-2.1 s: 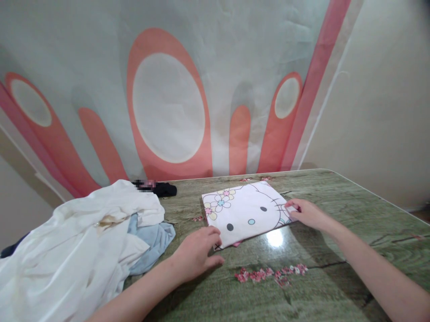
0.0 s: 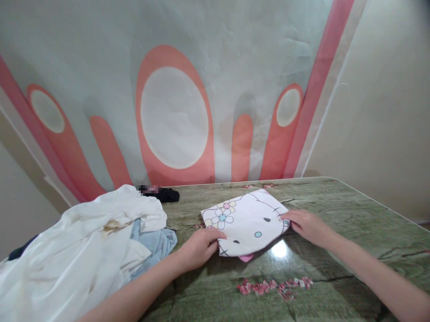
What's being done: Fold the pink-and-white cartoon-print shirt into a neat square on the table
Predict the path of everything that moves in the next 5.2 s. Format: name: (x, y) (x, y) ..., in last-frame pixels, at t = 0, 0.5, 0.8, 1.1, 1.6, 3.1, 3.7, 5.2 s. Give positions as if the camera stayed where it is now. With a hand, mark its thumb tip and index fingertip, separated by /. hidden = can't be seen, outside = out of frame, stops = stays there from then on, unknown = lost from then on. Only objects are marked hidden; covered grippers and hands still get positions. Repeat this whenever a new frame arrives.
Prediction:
pink-and-white cartoon-print shirt: (246, 224) (243, 234) (228, 232) (224, 231) (226, 243) (240, 208) (240, 195) (246, 245)
left hand: (217, 243)/(230, 244) (195, 213)/(194, 199) (195, 211)/(187, 199) (197, 214)/(191, 205) (205, 263)/(201, 226) (209, 189)/(207, 186) (210, 177)/(211, 174) (226, 215)/(222, 202)
right hand: (293, 224)/(279, 221) (255, 269)/(243, 267) (213, 257)/(204, 254) (205, 254)/(206, 254) (220, 201)/(219, 192) (260, 185)/(261, 185) (274, 175)/(272, 176) (260, 205)/(257, 195)

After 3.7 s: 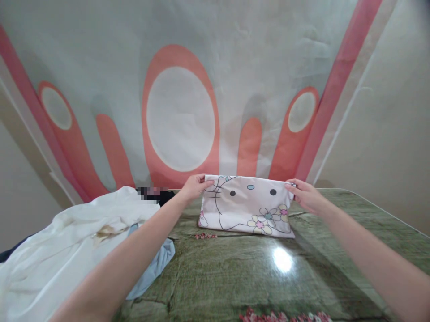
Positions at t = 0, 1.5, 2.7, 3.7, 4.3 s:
pink-and-white cartoon-print shirt: (247, 206) (250, 263) (252, 251) stops
left hand: (215, 183)/(216, 180) (230, 227)/(226, 210) (264, 249)/(267, 234) (244, 224)/(242, 222) (242, 227)/(245, 226)
right hand: (286, 185)/(283, 186) (267, 217)/(265, 205) (264, 191)/(267, 192) (236, 194)/(239, 195) (231, 198)/(236, 200)

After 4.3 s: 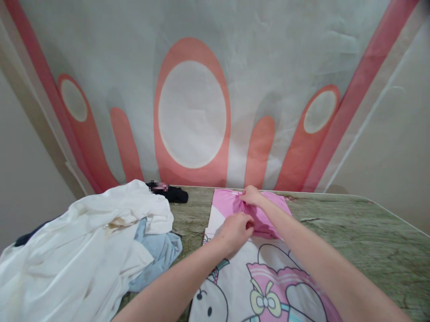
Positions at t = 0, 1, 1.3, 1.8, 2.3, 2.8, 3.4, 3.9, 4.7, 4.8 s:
left hand: (252, 228)/(255, 227) (221, 189)/(223, 188) (222, 191)/(222, 191) (214, 185)/(215, 184) (224, 191)/(224, 189) (241, 197)/(243, 188) (246, 190)/(245, 183) (243, 198)/(238, 194) (250, 217)/(255, 214) (248, 221)/(253, 220)
right hand: (240, 197)/(244, 199) (281, 193)/(279, 193) (279, 195)/(279, 196) (283, 194)/(282, 192) (289, 194)/(288, 194) (286, 194)/(280, 187) (281, 195)/(274, 188) stops

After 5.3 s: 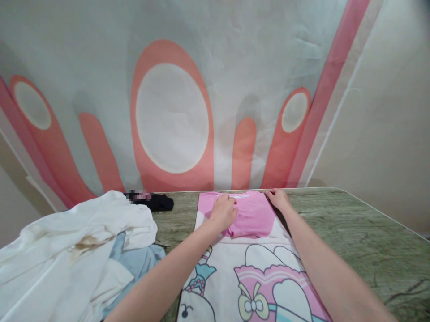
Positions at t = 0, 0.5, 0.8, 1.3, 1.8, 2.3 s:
left hand: (238, 208)/(237, 205) (257, 222)/(247, 207) (257, 223)/(248, 207) (234, 212)/(234, 202) (247, 219)/(240, 205) (246, 219)/(240, 206)
right hand: (266, 192)/(267, 195) (259, 193)/(262, 193) (261, 191)/(263, 187) (266, 191)/(266, 188) (257, 194)/(259, 194) (260, 192)/(259, 190)

